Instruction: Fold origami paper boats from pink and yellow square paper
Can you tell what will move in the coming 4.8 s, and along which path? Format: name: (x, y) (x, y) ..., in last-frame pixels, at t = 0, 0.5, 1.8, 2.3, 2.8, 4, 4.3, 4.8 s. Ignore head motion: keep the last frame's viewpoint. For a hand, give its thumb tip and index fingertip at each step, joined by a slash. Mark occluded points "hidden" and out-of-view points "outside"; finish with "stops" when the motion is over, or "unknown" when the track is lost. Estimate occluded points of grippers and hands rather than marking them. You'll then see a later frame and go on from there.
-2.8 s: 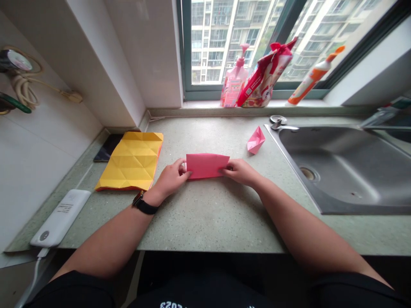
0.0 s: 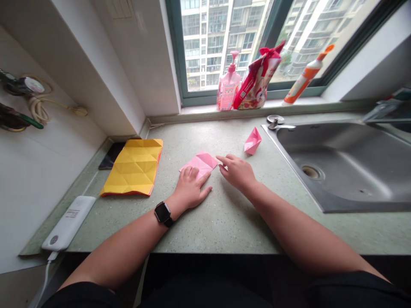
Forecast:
pink origami paper sheet: (200, 166) (200, 166) (200, 169) (199, 169) (198, 168) (186, 166) (192, 168) (197, 170)
left hand: (211, 189)/(210, 173) (210, 189)/(208, 177) (192, 190)/(194, 193) (191, 183)/(195, 181) (185, 172)/(183, 167) (201, 186)/(204, 182) (198, 190)/(198, 171) (196, 189)/(197, 180)
right hand: (221, 166)/(215, 160) (214, 175)/(208, 177) (223, 173)/(210, 172) (227, 169)/(218, 168) (219, 177)/(206, 180) (209, 181)/(198, 173) (213, 177)/(206, 180) (214, 179)/(208, 182)

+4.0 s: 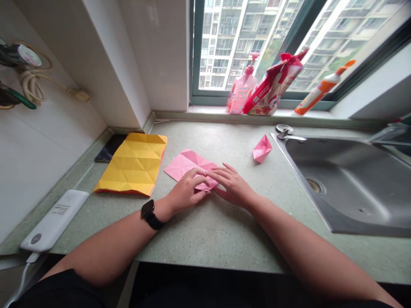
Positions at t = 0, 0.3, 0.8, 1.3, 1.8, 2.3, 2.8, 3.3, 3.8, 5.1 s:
pink origami paper sheet: (192, 168) (197, 170) (202, 173) (206, 175) (205, 174) (205, 173) stops
left hand: (207, 191)/(210, 188) (202, 194)/(203, 174) (200, 193)/(201, 183) (202, 201)/(207, 199) (204, 199)/(210, 194) (204, 203)/(211, 193) (206, 206)/(214, 192) (207, 206)/(213, 192) (206, 206)/(213, 196) (206, 198)/(212, 187)
right hand: (214, 186)/(203, 177) (218, 182)/(211, 184) (220, 184)/(213, 186) (224, 178)/(218, 177) (221, 177)/(221, 175) (219, 173)/(216, 175) (215, 183)/(208, 178) (217, 190)/(213, 191) (220, 194)/(218, 199) (220, 195)/(221, 203)

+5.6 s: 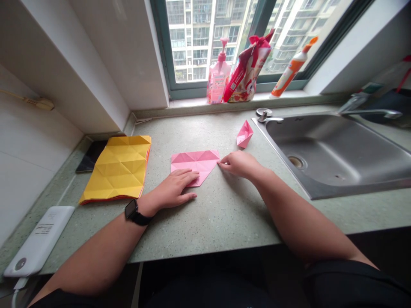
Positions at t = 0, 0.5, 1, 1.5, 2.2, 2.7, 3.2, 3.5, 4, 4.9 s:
left hand: (195, 196)/(202, 178) (195, 196)/(202, 180) (182, 183)/(195, 181) (181, 179)/(189, 173) (186, 176)/(188, 169) (186, 174)/(189, 166) (194, 186)/(199, 185) (195, 187)/(201, 186) (191, 183)/(194, 182) (174, 168)/(176, 169)
right hand: (220, 166)/(221, 171) (205, 175)/(199, 173) (206, 174)/(199, 171) (204, 177)/(197, 174) (206, 184)/(190, 175) (201, 181)/(191, 177) (204, 176)/(195, 172) (204, 178)/(194, 176) stops

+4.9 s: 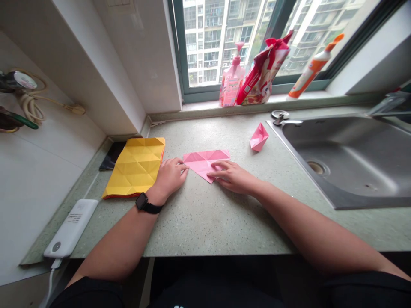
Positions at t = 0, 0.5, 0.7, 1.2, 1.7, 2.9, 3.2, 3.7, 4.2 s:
left hand: (187, 169)/(188, 170) (185, 167)/(188, 166) (189, 172)/(191, 173) (196, 180)/(200, 180) (206, 193)/(211, 187) (186, 171)/(187, 171) (201, 182)/(205, 173) (202, 181)/(204, 181) (192, 167)/(196, 168)
right hand: (216, 180)/(206, 178) (216, 180)/(207, 178) (215, 180)/(206, 178) (215, 180)/(206, 178) (215, 180)/(207, 178) (216, 181)/(207, 178) (216, 182)/(205, 174) (218, 175)/(209, 166) (223, 163)/(221, 166)

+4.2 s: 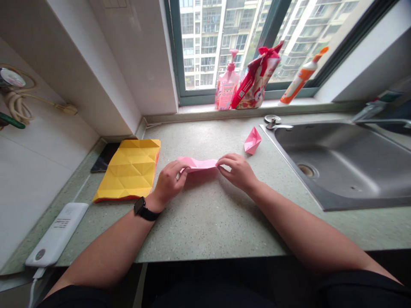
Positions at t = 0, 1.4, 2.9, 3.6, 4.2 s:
pink origami paper sheet: (201, 165) (202, 173) (202, 178) stops
left hand: (187, 169)/(190, 170) (200, 186)/(200, 179) (188, 177)/(192, 173) (195, 183)/(203, 181) (196, 185)/(203, 182)
right hand: (218, 166)/(215, 168) (209, 179)/(207, 179) (216, 174)/(209, 169) (213, 172)/(209, 170) (215, 169)/(208, 167)

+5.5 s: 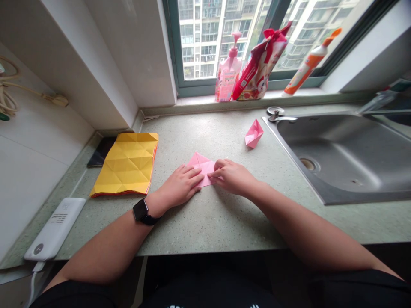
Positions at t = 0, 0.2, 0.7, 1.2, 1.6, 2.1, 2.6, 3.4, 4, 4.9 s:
pink origami paper sheet: (204, 170) (205, 171) (205, 172) (206, 171) (204, 169) (203, 171) (201, 171) (198, 172) (197, 172) (197, 181)
left hand: (200, 188)/(204, 179) (201, 188)/(204, 179) (201, 188)/(205, 179) (200, 188)/(205, 178) (201, 188)/(205, 179) (200, 189)/(205, 177) (197, 185)/(200, 182) (175, 180)/(171, 188) (182, 188)/(186, 181) (177, 161)/(176, 159)
right hand: (212, 178)/(210, 181) (217, 176)/(217, 181) (230, 173)/(237, 182) (224, 161)/(220, 163) (212, 179)/(206, 179) (225, 167)/(218, 169) (210, 181)/(201, 180) (214, 180)/(202, 180) (209, 184)/(200, 177) (208, 182)/(202, 182)

